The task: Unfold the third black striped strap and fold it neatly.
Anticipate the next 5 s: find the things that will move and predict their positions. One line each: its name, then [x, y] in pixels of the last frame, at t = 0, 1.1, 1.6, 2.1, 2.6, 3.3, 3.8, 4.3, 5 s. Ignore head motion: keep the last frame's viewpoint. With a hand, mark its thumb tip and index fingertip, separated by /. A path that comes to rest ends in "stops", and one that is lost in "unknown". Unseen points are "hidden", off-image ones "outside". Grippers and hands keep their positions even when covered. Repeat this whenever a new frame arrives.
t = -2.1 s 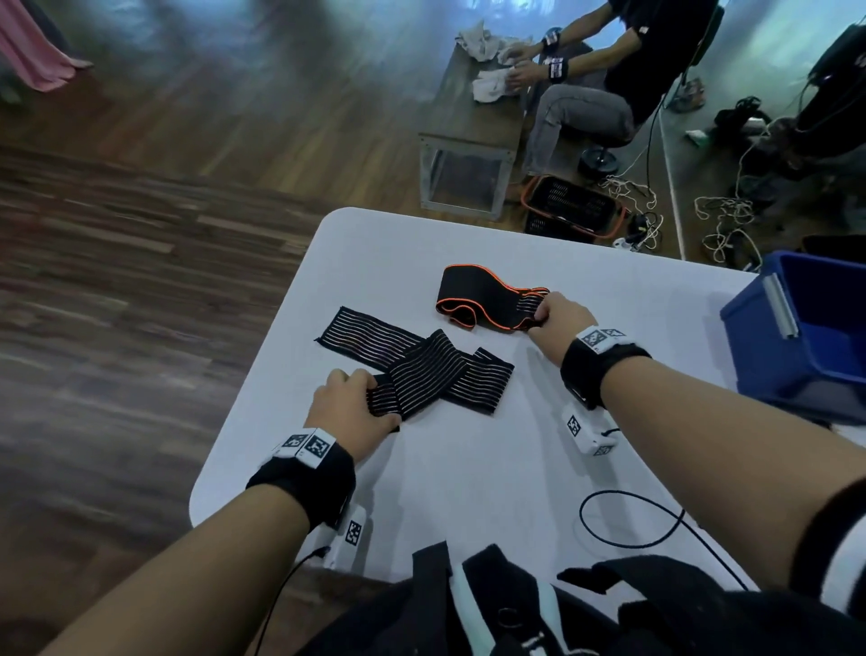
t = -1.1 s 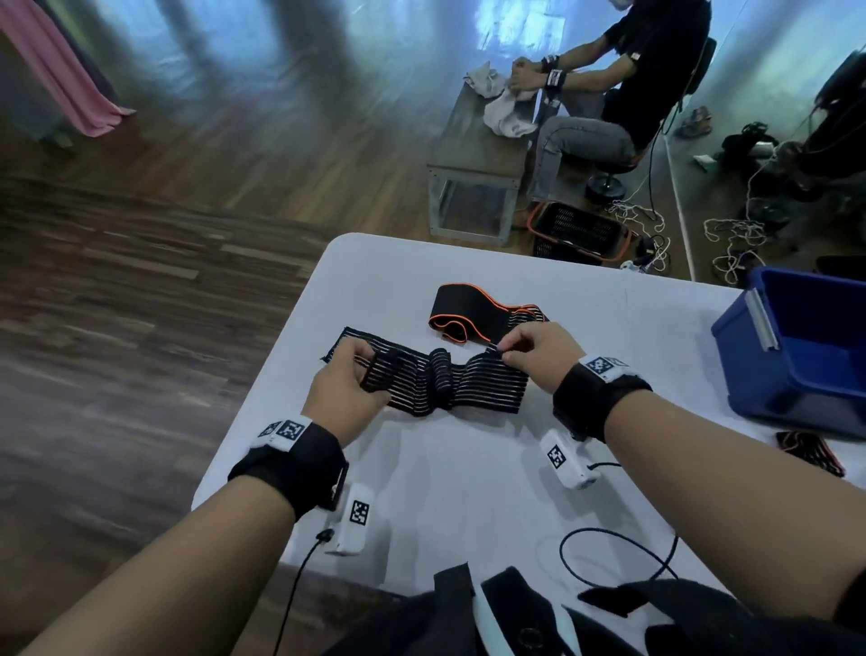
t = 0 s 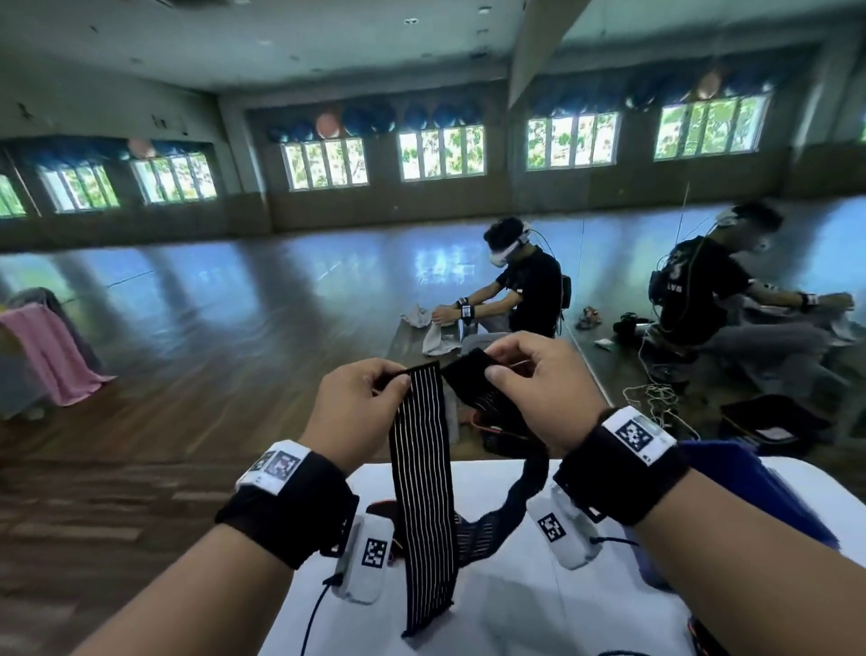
black striped strap: [425, 494] [484, 478] [514, 478] [517, 507] [525, 593] outside [532, 651] stops
left hand: [404, 377]/[412, 384] [457, 382]/[476, 375] [486, 389]/[491, 360] [500, 415]/[515, 393] [502, 440]/[512, 422] [508, 518]/[518, 508] [502, 543]/[508, 529] outside outside
right hand: [492, 369]/[485, 363] [497, 390]/[507, 388] [525, 380]/[542, 376] [524, 474]/[529, 468] outside outside outside outside outside

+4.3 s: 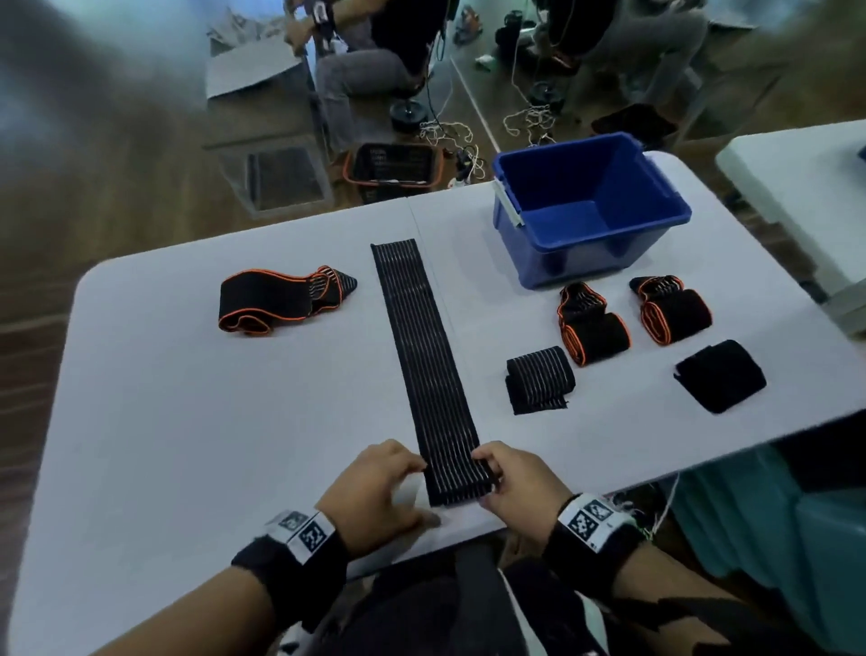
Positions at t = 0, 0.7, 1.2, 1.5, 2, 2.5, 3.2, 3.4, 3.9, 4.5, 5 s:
black striped strap: [429, 365] [427, 364] [427, 369] [426, 370] [423, 362] [427, 375] [425, 376] [427, 379] [433, 395] [425, 384] [425, 379]
left hand: [442, 521]/[431, 471] [432, 477]/[423, 490] [430, 464]/[419, 479] [435, 467]/[423, 443] [425, 466]/[421, 446] [429, 454]/[416, 462] [426, 468]/[420, 435] [419, 444]/[418, 455] [422, 444]/[412, 482] [396, 416]/[401, 449] [395, 421]/[389, 406]
right hand: [478, 496]/[468, 454] [474, 465]/[484, 463] [475, 447]/[478, 429] [470, 471]/[468, 432] [470, 442]/[472, 432] [466, 432]/[481, 416] [466, 452]/[467, 429] [470, 433]/[482, 449] [464, 465]/[467, 425] [456, 416]/[463, 413] [457, 406]/[467, 390]

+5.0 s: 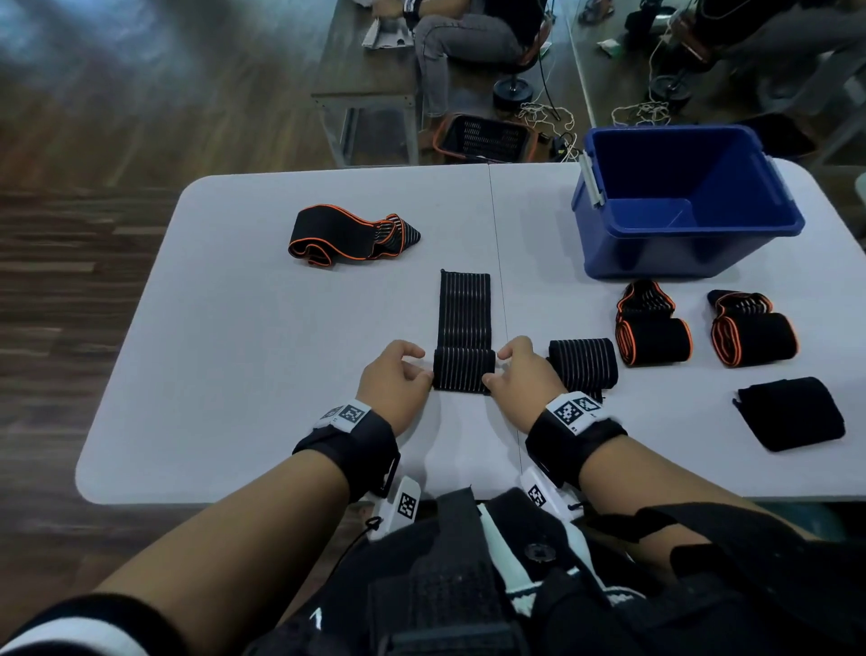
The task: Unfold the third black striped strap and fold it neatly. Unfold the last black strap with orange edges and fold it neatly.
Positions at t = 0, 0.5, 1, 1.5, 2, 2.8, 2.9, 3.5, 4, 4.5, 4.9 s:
black striped strap: [464, 338] [462, 334] [462, 347] [454, 344] [445, 340] [487, 365] [534, 368] [704, 438] [701, 433] [692, 419] [692, 419]
folded black striped strap: [585, 365] [585, 365] [585, 365] [585, 365] [585, 365] [585, 365] [585, 365] [589, 361] [590, 352] [584, 343] [584, 343]
left hand: [426, 370]/[424, 355] [431, 387]/[441, 343] [435, 349]/[420, 379] [430, 349]/[414, 381] [436, 372]/[427, 307] [474, 373]/[473, 341] [495, 351]/[492, 338] [574, 370]/[578, 338] [574, 361]/[576, 328] [499, 284]/[493, 267] [357, 249]/[357, 222]
right hand: [489, 372]/[503, 359] [484, 384]/[490, 343] [484, 354]/[499, 384] [468, 342]/[487, 352] [459, 358]/[457, 316] [505, 374]/[508, 347] [555, 375]/[560, 353] [718, 431]/[719, 439] [719, 428]/[725, 435] [713, 320]/[733, 335] [505, 257]/[524, 265]

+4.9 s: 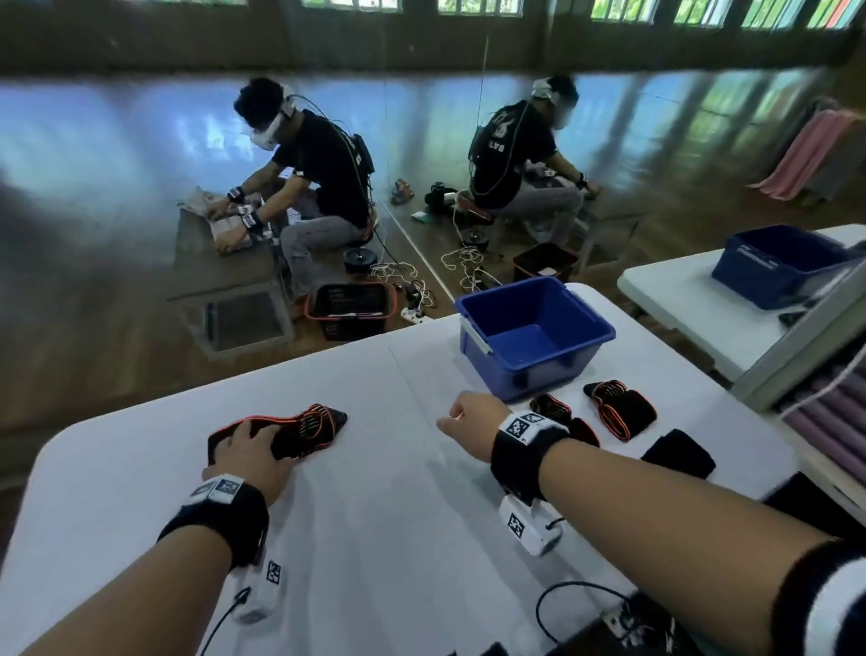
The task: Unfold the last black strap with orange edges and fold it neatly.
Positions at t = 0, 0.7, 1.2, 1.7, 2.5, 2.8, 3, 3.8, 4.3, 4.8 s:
black strap with orange edges: [275, 436] [285, 487] [284, 474] [313, 336] [365, 166] [388, 149] [375, 147] [353, 159] [354, 271] [363, 388]
left hand: [289, 455]/[279, 426] [276, 510]/[278, 484] [319, 472]/[312, 480] [332, 215]/[333, 233] outside outside/[308, 3] [333, 10]/outside [342, 23]/outside [307, 165]/[316, 112] [322, 328]/[328, 299]
right hand: [440, 420]/[455, 420] [339, 481]/[345, 454] [329, 455]/[329, 454] [352, 227]/[344, 219] [380, 55]/[400, 33] outside outside [373, 177]/[362, 116] [401, 368]/[391, 348] [421, 449]/[396, 454]

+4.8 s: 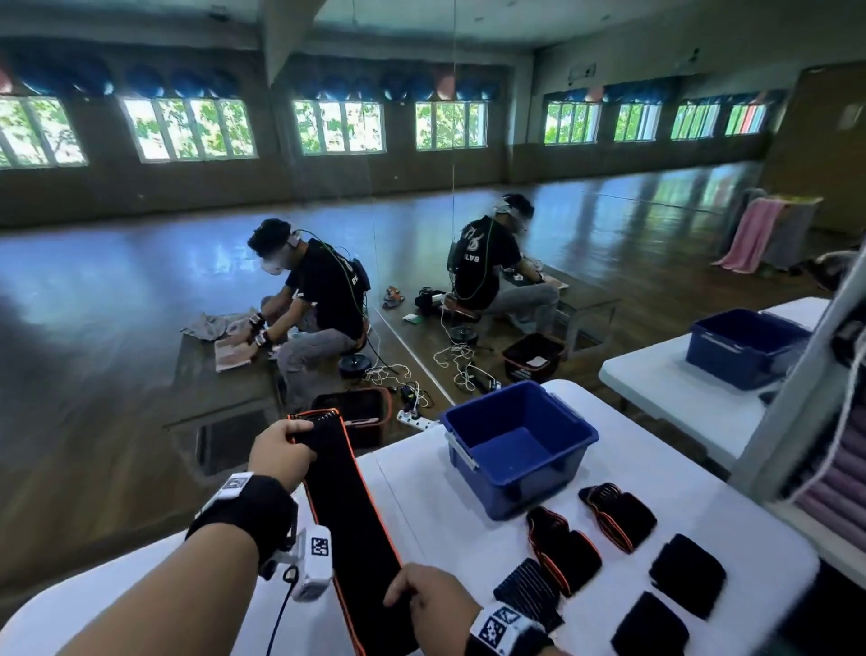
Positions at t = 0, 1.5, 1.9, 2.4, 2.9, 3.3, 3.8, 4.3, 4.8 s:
black strap with orange edges: [352, 527] [400, 634] [399, 636] [396, 625] [399, 627] [396, 624] [394, 623] [396, 609] [399, 613]
left hand: [311, 464]/[318, 434] outside outside outside outside outside outside outside outside
right hand: [413, 595]/[385, 605] outside outside outside outside outside outside outside outside

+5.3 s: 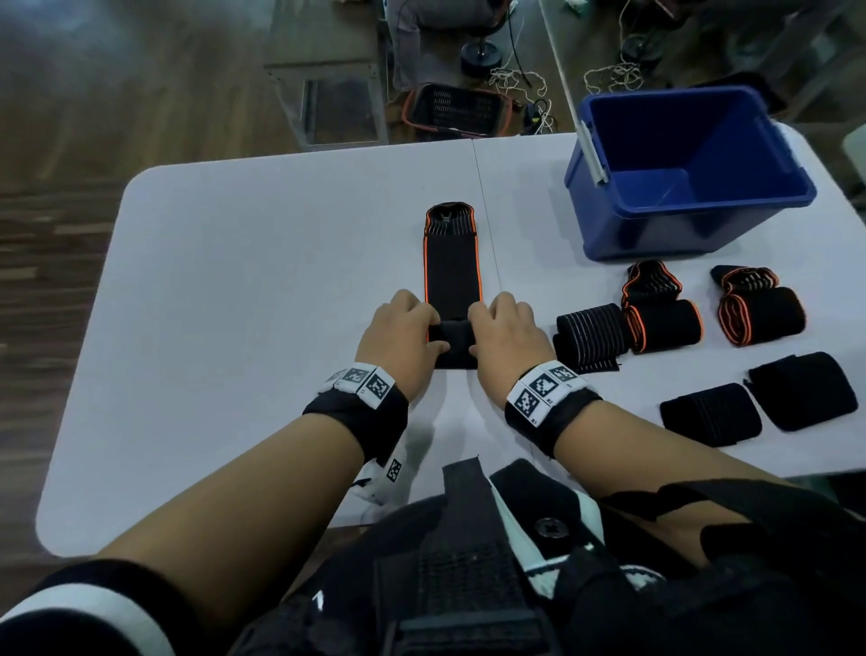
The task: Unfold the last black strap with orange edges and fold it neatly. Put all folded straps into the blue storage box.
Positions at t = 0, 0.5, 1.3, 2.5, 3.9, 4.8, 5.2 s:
black strap with orange edges: [452, 289] [455, 288] [453, 318] [455, 320] [540, 428] [608, 429] [608, 429]
left hand: [443, 342]/[434, 326] [443, 354]/[439, 315] [447, 341]/[423, 337] [438, 353]/[439, 330] [515, 416]/[509, 404] [604, 354]/[593, 359] [626, 270]/[607, 256]
right hand: [485, 344]/[481, 324] [477, 360]/[473, 314] [478, 334]/[490, 309] [470, 341]/[475, 343] [556, 435]/[575, 432] [789, 472]/[797, 452] outside/[865, 380]

